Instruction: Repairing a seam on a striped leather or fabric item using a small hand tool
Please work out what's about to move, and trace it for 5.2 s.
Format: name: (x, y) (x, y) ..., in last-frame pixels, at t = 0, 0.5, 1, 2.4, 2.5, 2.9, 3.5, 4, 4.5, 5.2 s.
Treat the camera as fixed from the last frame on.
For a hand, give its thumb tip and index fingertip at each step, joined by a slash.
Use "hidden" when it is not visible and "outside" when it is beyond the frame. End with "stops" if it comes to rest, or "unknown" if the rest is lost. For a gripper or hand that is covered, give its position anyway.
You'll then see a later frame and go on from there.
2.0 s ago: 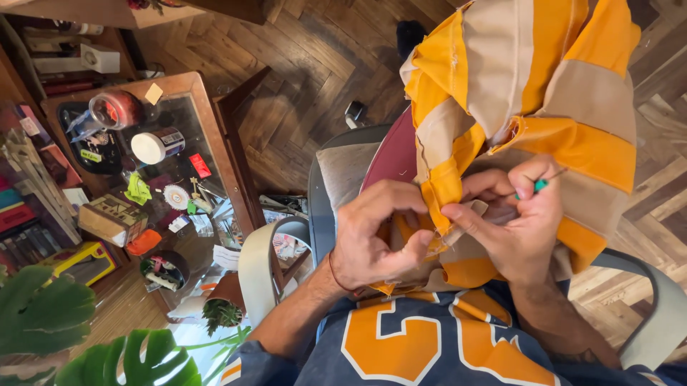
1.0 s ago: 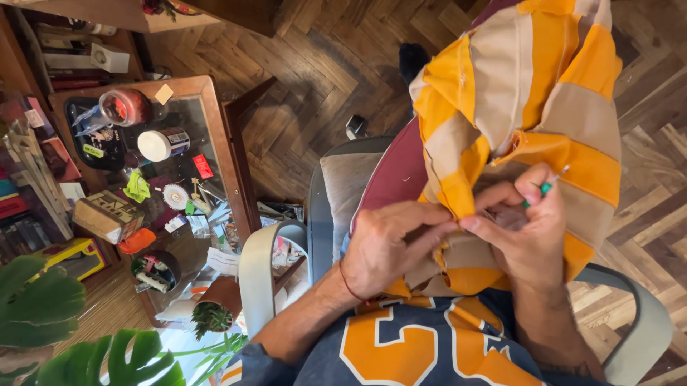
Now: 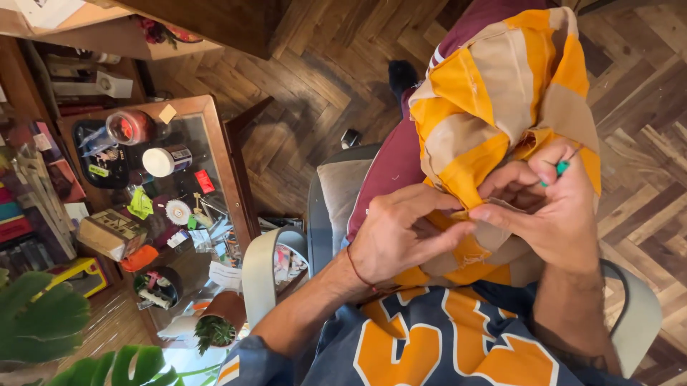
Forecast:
orange and beige striped garment: (505, 148) (514, 136) (521, 128) (506, 127) (506, 128) (505, 129) (506, 130) (501, 130) (505, 132) (506, 134)
green-handled seam ripper: (561, 168) (540, 157) (474, 208) (464, 202) (465, 201) (466, 192) (525, 194) (516, 178) (535, 178) (457, 196)
left hand: (470, 232)/(463, 206) (462, 200)/(458, 193) (471, 185)/(462, 182) (455, 182)/(453, 183) (455, 184)/(455, 186) (453, 188)/(458, 185) (449, 188)/(448, 183) (448, 184)/(433, 168) (437, 186)/(437, 180) (443, 180)/(441, 176)
right hand: (474, 214)/(542, 180) (475, 177)/(527, 170) (470, 208)/(473, 232) (462, 201)/(471, 226) (466, 201)/(471, 225) (474, 193)/(466, 214) (451, 195)/(513, 205) (446, 189)/(497, 193) (463, 181)/(513, 193) (459, 198)/(449, 226)

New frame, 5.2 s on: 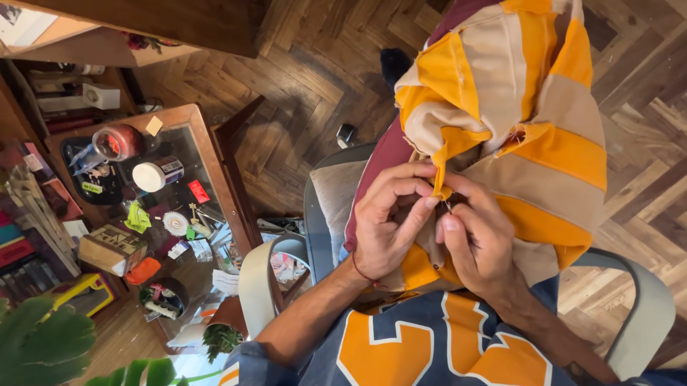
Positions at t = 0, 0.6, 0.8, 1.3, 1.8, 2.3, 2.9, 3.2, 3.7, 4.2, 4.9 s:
orange and beige striped garment: (498, 144) (510, 148) (509, 148) (510, 148) (506, 146) (502, 146) (511, 149) (512, 148) (500, 148) stops
green-handled seam ripper: (450, 210) hidden hidden hidden (508, 189) (507, 205) (517, 193) (498, 208) (456, 230) stops
left hand: (433, 196)/(431, 191) (445, 200)/(440, 196) (451, 201)/(446, 197) (446, 198)/(445, 195) (436, 203)/(435, 199) (442, 205)/(430, 189) (446, 207)/(442, 204) (454, 209)/(444, 202) (448, 212)/(440, 202) stops
right hand: (451, 214)/(445, 241) (453, 207)/(445, 233) (460, 203)/(447, 230) (462, 195)/(456, 229) (445, 194)/(498, 211) (442, 196)/(494, 224) (465, 194)/(499, 209) (498, 205)/(474, 217) (454, 232)/(454, 247) stops

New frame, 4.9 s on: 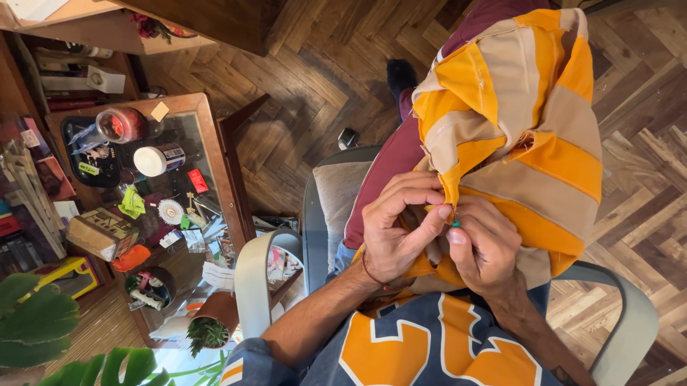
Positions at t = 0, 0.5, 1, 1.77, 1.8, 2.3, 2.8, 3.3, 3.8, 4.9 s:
orange and beige striped garment: (505, 148) (506, 152) (505, 154) (501, 154) (501, 154) (502, 151) (513, 149) (513, 158) (513, 208) (505, 237)
green-handled seam ripper: (455, 223) (459, 215) (512, 190) (519, 195) (520, 196) (517, 183) (470, 216) (472, 215) (472, 223) (516, 212)
left hand: (449, 207)/(443, 199) (454, 212)/(452, 209) (438, 208)/(434, 207) (440, 209)/(434, 200) (438, 207)/(434, 199) (440, 198)/(438, 193) (459, 196)/(451, 190) (466, 205)/(461, 200) (464, 224)/(464, 222) (455, 241)/(453, 237)
right hand: (454, 224)/(450, 240) (460, 216)/(447, 231) (446, 202)/(498, 213) (449, 200)/(502, 219) (451, 201)/(504, 219) (473, 191)/(514, 209) (469, 219)/(465, 233) (469, 218)/(463, 225) (475, 233)/(457, 228) (509, 213)/(474, 206)

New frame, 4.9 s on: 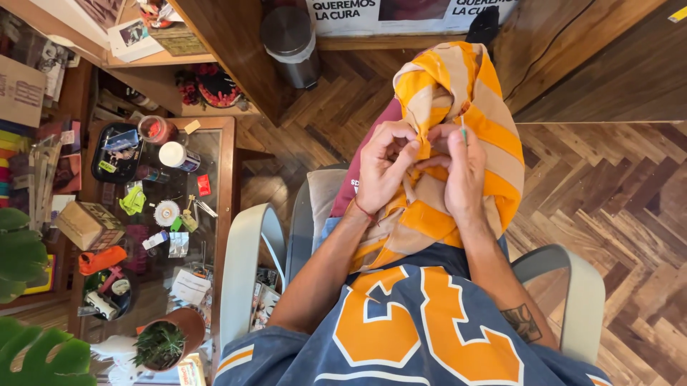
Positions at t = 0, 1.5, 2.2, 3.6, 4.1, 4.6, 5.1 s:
orange and beige striped garment: (456, 145) (457, 129) (454, 129) (457, 128) (457, 128) (453, 131) (447, 132)
green-handled seam ripper: (464, 133) (442, 148) (431, 166) (488, 117) (486, 118) (416, 154) (419, 161)
left hand: (418, 141)/(417, 140) (412, 133)/(412, 132) (409, 135)/(409, 132) (414, 138)/(417, 136) (422, 140)/(424, 137) (405, 140)/(405, 136) (401, 139)/(400, 135)
right hand: (458, 130)/(434, 137) (443, 148)/(432, 160) (418, 149)/(426, 166) (450, 123)/(474, 137) (442, 125)/(472, 140) (410, 157)/(416, 176) (411, 157)/(424, 180)

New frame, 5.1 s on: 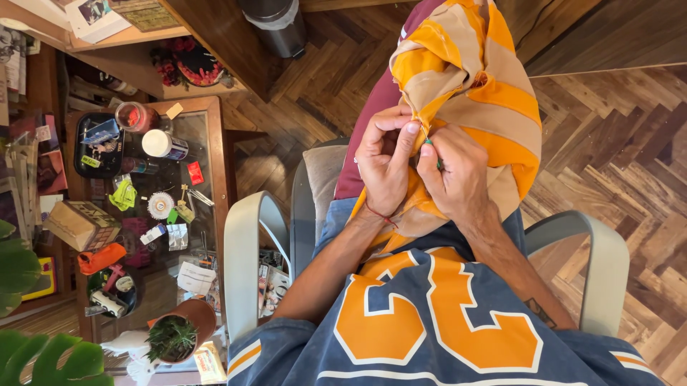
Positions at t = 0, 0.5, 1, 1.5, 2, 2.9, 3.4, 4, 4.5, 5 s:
green-handled seam ripper: (432, 147) (432, 134) (432, 127) (434, 134) (434, 137) (488, 114) (494, 117) (512, 108) (441, 148) (437, 151)
left hand: (412, 123)/(411, 119) (424, 127)/(421, 122) (415, 125)/(416, 121) (414, 128)/(414, 126) (421, 130)/(417, 125) (425, 137)/(421, 138) (433, 130)/(419, 126) (427, 128)/(429, 120) (426, 131)/(424, 124) (425, 131)/(421, 123)
right hand: (424, 142)/(436, 167) (425, 135)/(430, 152) (435, 130)/(424, 157) (432, 136)/(434, 161) (429, 136)/(435, 162) (441, 122)/(474, 136) (435, 126)/(474, 140) (451, 112)/(490, 132) (437, 152)/(441, 160) (429, 147)/(441, 167)

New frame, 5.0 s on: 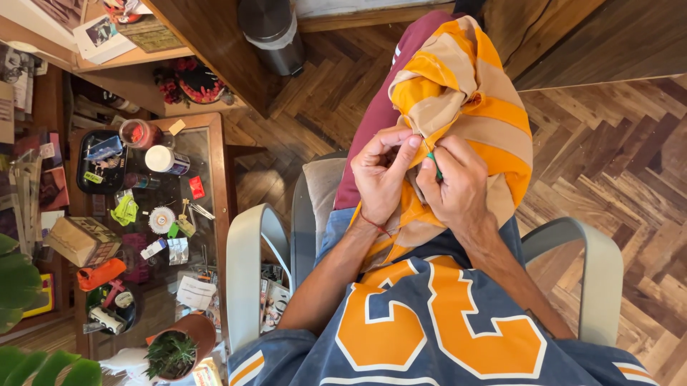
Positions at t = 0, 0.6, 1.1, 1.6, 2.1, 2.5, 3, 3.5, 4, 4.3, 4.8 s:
orange and beige striped garment: (456, 129) (458, 129) (460, 131) (454, 131) (453, 132) (457, 132) (463, 128) (466, 130) (472, 134) (465, 136) (465, 136)
green-handled seam ripper: (433, 160) (434, 159) (432, 154) (433, 153) (482, 130) (489, 133) (431, 155) (432, 159) (440, 149) (478, 133) (493, 136)
left hand: (420, 141)/(416, 134) (422, 143)/(418, 137) (423, 144)/(423, 142) (402, 136)/(401, 133) (404, 141)/(404, 140) (424, 140)/(421, 138) (418, 138)/(415, 131) (423, 143)/(420, 135) (434, 148)/(435, 146) (429, 147)/(427, 144) (425, 147)/(423, 140)
right hand: (425, 156)/(437, 175) (423, 152)/(438, 176) (423, 150)/(425, 169) (428, 152)/(435, 172) (422, 137)/(462, 158) (425, 137)/(468, 157) (430, 160)/(433, 168) (426, 162)/(433, 173) (440, 153)/(433, 163) (469, 140)/(456, 157) (440, 137)/(476, 155)

